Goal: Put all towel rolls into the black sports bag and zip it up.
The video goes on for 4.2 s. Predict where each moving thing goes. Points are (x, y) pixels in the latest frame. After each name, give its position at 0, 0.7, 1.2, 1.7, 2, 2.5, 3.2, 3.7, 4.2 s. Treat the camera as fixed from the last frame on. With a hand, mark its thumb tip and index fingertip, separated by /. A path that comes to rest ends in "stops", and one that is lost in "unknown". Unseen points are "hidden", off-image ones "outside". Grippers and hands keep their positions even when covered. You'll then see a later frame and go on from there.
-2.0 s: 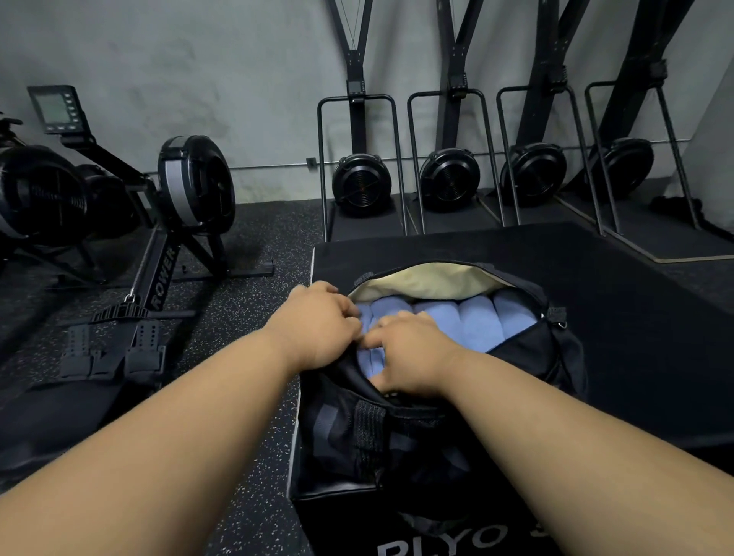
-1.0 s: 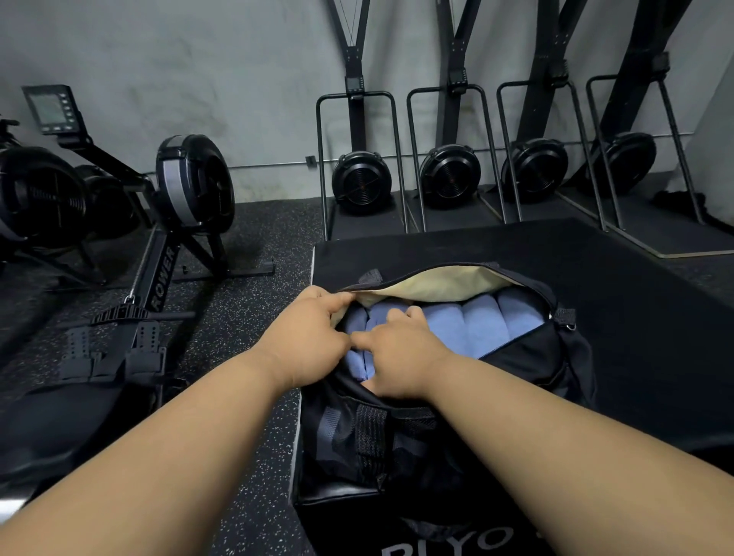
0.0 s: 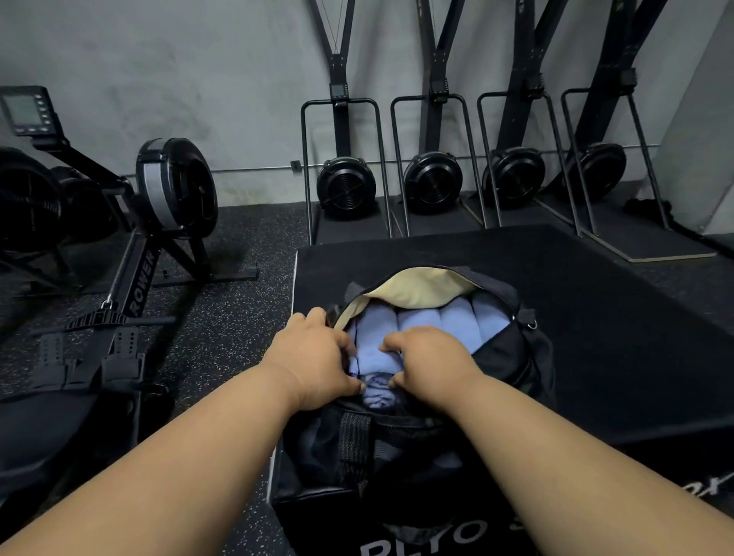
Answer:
black sports bag: (419, 387) (421, 397) (416, 393) (413, 389) (416, 387) (414, 387) (416, 376) (417, 377) (407, 375)
blue towel roll: (378, 344) (426, 346) (433, 327) (433, 327) (433, 327) (433, 327) hidden hidden hidden
left hand: (370, 384)/(357, 350) (355, 357)/(364, 333) (379, 377)/(356, 361) (327, 340)/(314, 339) (325, 332)/(306, 335) (322, 308)/(294, 344) (319, 313)/(293, 312) (307, 323)/(287, 300) (308, 315)/(296, 326)
right hand: (390, 373)/(380, 340) (437, 373)/(416, 336) (472, 374)/(468, 356) (528, 354)/(532, 353) (529, 364)/(536, 360) (521, 336)/(525, 356) (513, 337)/(532, 345) (523, 323)/(522, 312) (458, 336)/(464, 304)

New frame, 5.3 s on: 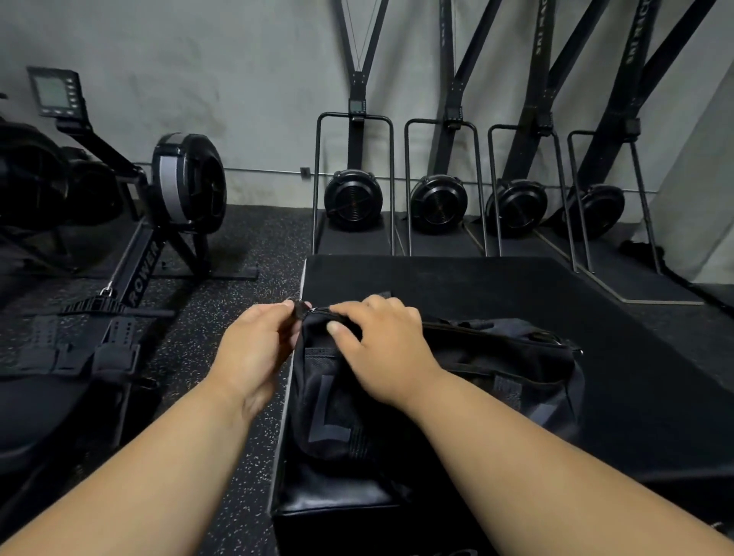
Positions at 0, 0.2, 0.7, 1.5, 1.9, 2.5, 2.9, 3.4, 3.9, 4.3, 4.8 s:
black sports bag: (430, 390) (429, 390) (426, 390) (422, 396) (423, 397) (420, 400) (431, 405) (430, 404) (433, 403) (435, 398) (425, 398)
left hand: (294, 300)/(294, 307) (297, 305)/(298, 307) (296, 308)/(296, 308) (293, 320)/(292, 321) (277, 316)/(281, 321) (276, 316)/(291, 327) (275, 313)/(280, 342) (274, 317)/(277, 332) (354, 342)/(346, 315) (374, 332)/(367, 331) (447, 345)/(437, 321)
right hand: (334, 318)/(331, 307) (328, 296)/(315, 306) (311, 313)/(307, 309) (315, 325)/(324, 339) (353, 316)/(351, 319) (539, 351)/(526, 343) (595, 356)/(589, 354) (600, 351)/(601, 358) (569, 333)/(571, 363) (575, 341)/(584, 361) (562, 333)/(559, 360)

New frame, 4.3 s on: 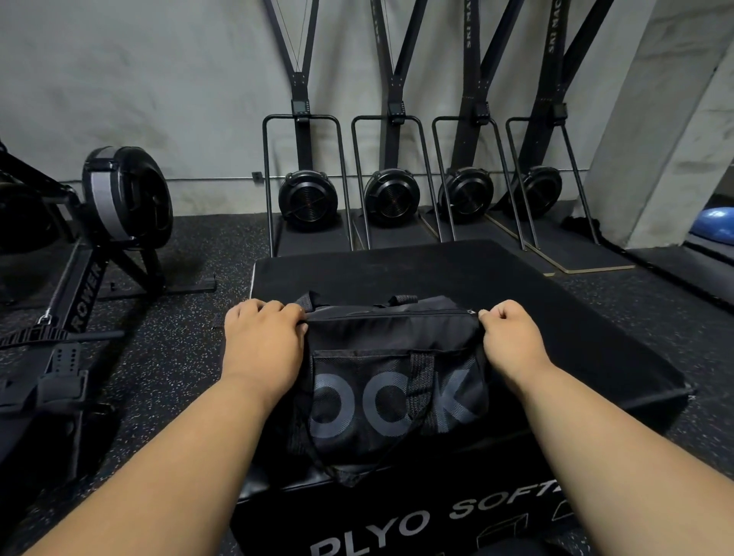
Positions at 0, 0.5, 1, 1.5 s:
left hand: (303, 323)/(298, 323) (370, 326)/(362, 306) (366, 325)/(358, 332) (349, 326)/(349, 316)
right hand: (483, 310)/(491, 325) (472, 303)/(473, 328) (464, 308)/(464, 321) (459, 309)/(462, 292)

